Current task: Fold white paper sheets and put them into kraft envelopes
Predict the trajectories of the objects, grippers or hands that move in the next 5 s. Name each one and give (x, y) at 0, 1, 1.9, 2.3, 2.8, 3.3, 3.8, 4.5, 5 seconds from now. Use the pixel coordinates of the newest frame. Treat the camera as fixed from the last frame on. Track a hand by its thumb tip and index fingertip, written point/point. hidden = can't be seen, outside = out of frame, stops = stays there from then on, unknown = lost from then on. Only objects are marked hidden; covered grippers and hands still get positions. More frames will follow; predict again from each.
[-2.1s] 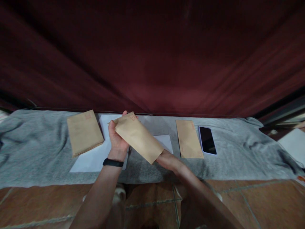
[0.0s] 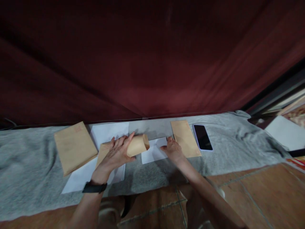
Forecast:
kraft envelope: (125, 149) (126, 148) (129, 149) (128, 149) (132, 147) (136, 146) (136, 146) (137, 146) (147, 130)
folded white paper sheet: (154, 150) (161, 141) (160, 140) (158, 139) (157, 142) (157, 139) (158, 138) (159, 138) hidden
left hand: (133, 156)/(133, 134) (135, 157)/(134, 133) (137, 160)/(138, 135) (137, 158)/(136, 134) (140, 156)/(140, 133) (144, 156)/(144, 133) (145, 156)/(145, 134) (145, 155)/(146, 134) (147, 145)/(139, 128)
right hand: (163, 147)/(166, 142) (170, 136)/(167, 138) (170, 136)/(162, 131) (165, 134)/(161, 134) (158, 142)/(158, 148) (153, 144)/(151, 150) (155, 143)/(155, 147) (155, 143)/(159, 140) (161, 137)/(163, 140)

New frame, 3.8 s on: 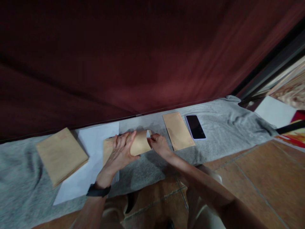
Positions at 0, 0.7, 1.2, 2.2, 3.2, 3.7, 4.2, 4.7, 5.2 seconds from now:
kraft envelope: (128, 146) (129, 146) (137, 128) (142, 136) (142, 138) stops
left hand: (139, 154)/(135, 132) (139, 153)/(136, 132) (139, 143)/(127, 127) (142, 157)/(139, 138) (138, 160)/(140, 147) (140, 160)/(145, 157) unknown
right hand: (148, 140)/(148, 144) (148, 140)/(151, 136) (153, 133)/(155, 136) unknown

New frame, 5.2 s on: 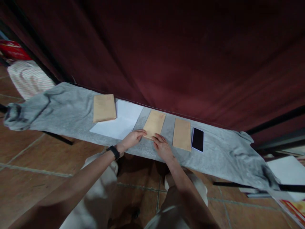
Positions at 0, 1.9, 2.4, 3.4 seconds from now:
left hand: (141, 135)/(148, 135) (160, 127)/(164, 123) (156, 137)/(161, 132) (152, 124)/(155, 121)

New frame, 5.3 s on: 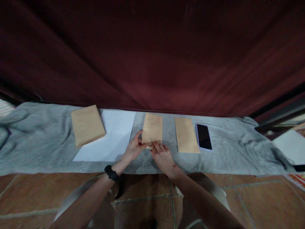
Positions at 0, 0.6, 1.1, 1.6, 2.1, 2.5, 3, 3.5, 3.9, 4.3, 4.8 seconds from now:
kraft envelope: (152, 130) (163, 125) (156, 134) (154, 133) (155, 135) (154, 134) (153, 134) (156, 132) stops
left hand: (147, 143)/(144, 131) (146, 132)/(144, 122) (149, 144)/(152, 136) (164, 166)/(167, 152) (161, 171)/(165, 154) (160, 171)/(163, 160) (156, 164)/(162, 163) (160, 139)/(164, 131) (161, 125)/(161, 119) (156, 131)/(155, 124) (157, 152)/(159, 143)
right hand: (152, 152)/(150, 146) (164, 142)/(164, 144) (149, 156)/(145, 160) (157, 126)/(157, 120) (150, 132)/(147, 126) (149, 150)/(144, 145) (163, 144)/(150, 149) (153, 155)/(151, 157) (154, 157)/(151, 157) (161, 141)/(156, 140) (162, 142)/(157, 135)

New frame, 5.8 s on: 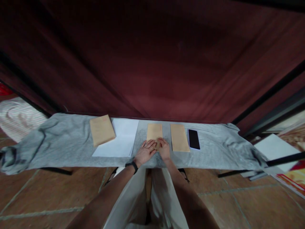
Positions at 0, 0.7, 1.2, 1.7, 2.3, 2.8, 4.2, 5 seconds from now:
kraft envelope: (154, 136) (154, 137) (155, 137) (154, 136) (151, 128) (154, 137) stops
left hand: (155, 150)/(157, 144) (153, 160)/(154, 151) (151, 154)/(155, 150) (154, 151)/(158, 147) (149, 136)/(151, 140) unknown
right hand: (160, 144)/(156, 140) (155, 157)/(156, 148) (163, 159)/(161, 150) (164, 151)/(162, 147) (163, 146)/(161, 140) (157, 159)/(155, 150) (156, 159)/(154, 149) (160, 160)/(159, 150)

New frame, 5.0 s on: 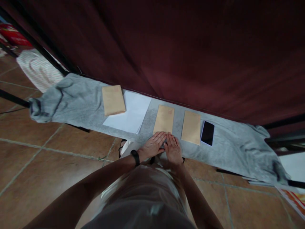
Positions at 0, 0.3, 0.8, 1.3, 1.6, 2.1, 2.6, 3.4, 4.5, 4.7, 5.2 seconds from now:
kraft envelope: (164, 122) (164, 121) (164, 121) (165, 120) (165, 121) (164, 122) (165, 121) (165, 121) (167, 119) (173, 116) (171, 122)
left hand: (164, 150)/(167, 136) (165, 151)/(166, 137) (162, 150)/(163, 138) (160, 141)/(162, 129) (168, 121)/(169, 112) (170, 118)/(173, 113) (169, 128)/(173, 123) (157, 144)/(158, 132) unknown
right hand: (165, 145)/(166, 135) (166, 146)/(167, 136) (161, 140)/(161, 131) (163, 142)/(165, 133) (163, 142)/(165, 132) (162, 141)/(165, 132) (161, 141)/(165, 132) (164, 141)/(170, 132) (164, 137)/(165, 129) (172, 132)/(169, 130) (170, 136)/(167, 137)

